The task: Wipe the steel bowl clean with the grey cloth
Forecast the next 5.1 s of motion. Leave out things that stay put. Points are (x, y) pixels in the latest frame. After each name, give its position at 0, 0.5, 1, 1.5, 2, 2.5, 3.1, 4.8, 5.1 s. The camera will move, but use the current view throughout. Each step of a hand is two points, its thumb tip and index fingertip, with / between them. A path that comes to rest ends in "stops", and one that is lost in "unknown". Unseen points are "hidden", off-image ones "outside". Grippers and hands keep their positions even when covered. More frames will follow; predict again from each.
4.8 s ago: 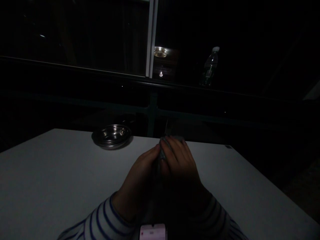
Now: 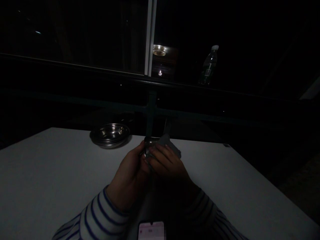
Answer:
small steel bowl: (153, 153) (152, 150) (158, 155) (159, 163) (160, 158) (154, 156) (147, 147) (157, 150) (150, 147)
grey cloth: (167, 147) (163, 146) (161, 151) (163, 158) (176, 153) (172, 153) (170, 151) (169, 146) (170, 144)
left hand: (150, 148)/(154, 136) (143, 138)/(151, 135) (155, 145)/(165, 147) (164, 148)/(172, 149) (158, 146)/(168, 150) (147, 138)/(153, 137) (132, 135)/(141, 125) (152, 140)/(161, 136) (138, 136)/(146, 127)
right hand: (151, 171)/(146, 161) (151, 175)/(145, 163) (156, 164)/(154, 149) (167, 152)/(164, 140) (179, 143)/(170, 139) (178, 142)/(168, 136) (170, 155)/(170, 135) (154, 164)/(150, 150) (154, 169)/(146, 161)

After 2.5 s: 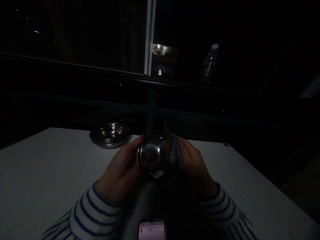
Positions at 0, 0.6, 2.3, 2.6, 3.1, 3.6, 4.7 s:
small steel bowl: (156, 155) (150, 146) (159, 150) (153, 147) (157, 144) (159, 153) (149, 178)
grey cloth: (174, 152) (172, 150) (171, 146) (172, 143) (176, 146) (170, 153) (168, 155)
left hand: (149, 138)/(156, 137) (134, 134)/(143, 124) (155, 140)/(163, 135) (140, 136)/(148, 127) (140, 133)/(149, 127) (149, 137)/(155, 138) (135, 165)/(146, 161)
right hand: (180, 142)/(170, 136) (173, 154)/(172, 135) (156, 163)/(152, 150) (157, 168)/(148, 160) (174, 163)/(178, 147) (176, 155)/(170, 137) (172, 163)/(166, 155)

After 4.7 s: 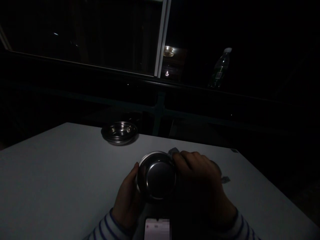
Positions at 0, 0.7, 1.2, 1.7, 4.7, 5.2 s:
small steel bowl: (157, 176) (155, 172) (157, 173) (157, 174) hidden (152, 168)
grey cloth: (176, 156) (170, 174) (166, 167) (163, 169) (161, 167) (157, 172)
right hand: (179, 164)/(174, 155) (164, 177)/(157, 170) (161, 176)/(156, 171) (161, 178)/(154, 171) (158, 190)/(150, 175) (155, 197)/(147, 184)

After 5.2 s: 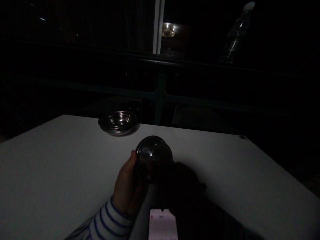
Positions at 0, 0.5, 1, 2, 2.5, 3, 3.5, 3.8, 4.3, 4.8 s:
small steel bowl: (154, 159) (146, 157) (145, 153) (147, 156) (146, 153) (147, 155) (146, 156) (147, 157) (148, 158) (151, 161)
grey cloth: (159, 163) (159, 167) (158, 160) (153, 172) (157, 171) (161, 158) (157, 165) (161, 162) (167, 162) (168, 156)
left hand: (139, 151)/(149, 147) (133, 151)/(143, 145) (130, 149)/(139, 142) (130, 150)/(140, 143) (129, 151)/(139, 142) (130, 151)/(141, 144) (130, 151)/(140, 143) (131, 151)/(139, 145) (131, 151)/(139, 145) (134, 151)/(141, 147)
right hand: (158, 190)/(148, 176) (154, 186)/(146, 172) (160, 175)/(151, 163) (158, 183)/(150, 172) (159, 179)/(153, 173) (160, 174)/(153, 163) (160, 172)/(155, 164) (163, 171)/(159, 166) (165, 171)/(163, 169) (169, 169)/(166, 167)

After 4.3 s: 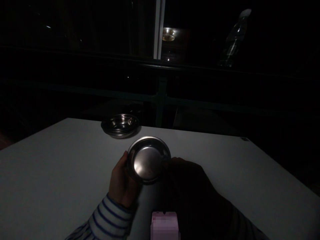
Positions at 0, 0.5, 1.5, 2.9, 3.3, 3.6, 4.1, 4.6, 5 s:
small steel bowl: (149, 160) (151, 163) (156, 167) (154, 167) (154, 168) (154, 168) (153, 166) (153, 164) (151, 163)
grey cloth: (167, 165) (168, 159) (166, 157) (165, 161) (163, 164) (162, 162) (159, 167) (160, 162) (162, 160)
left hand: (132, 153)/(140, 147) (136, 154)/(142, 150) (144, 155)/(150, 156) (141, 155)/(151, 154) (141, 155)/(150, 154) (143, 156)/(150, 154) (139, 154)/(147, 154) stops
right hand: (165, 173)/(163, 171) (169, 171)/(167, 169) (166, 170)/(164, 167) (160, 181)/(150, 169) (160, 181)/(152, 169) (160, 182)/(152, 170) (160, 183)/(152, 170) (166, 177)/(158, 165) (164, 173)/(157, 164)

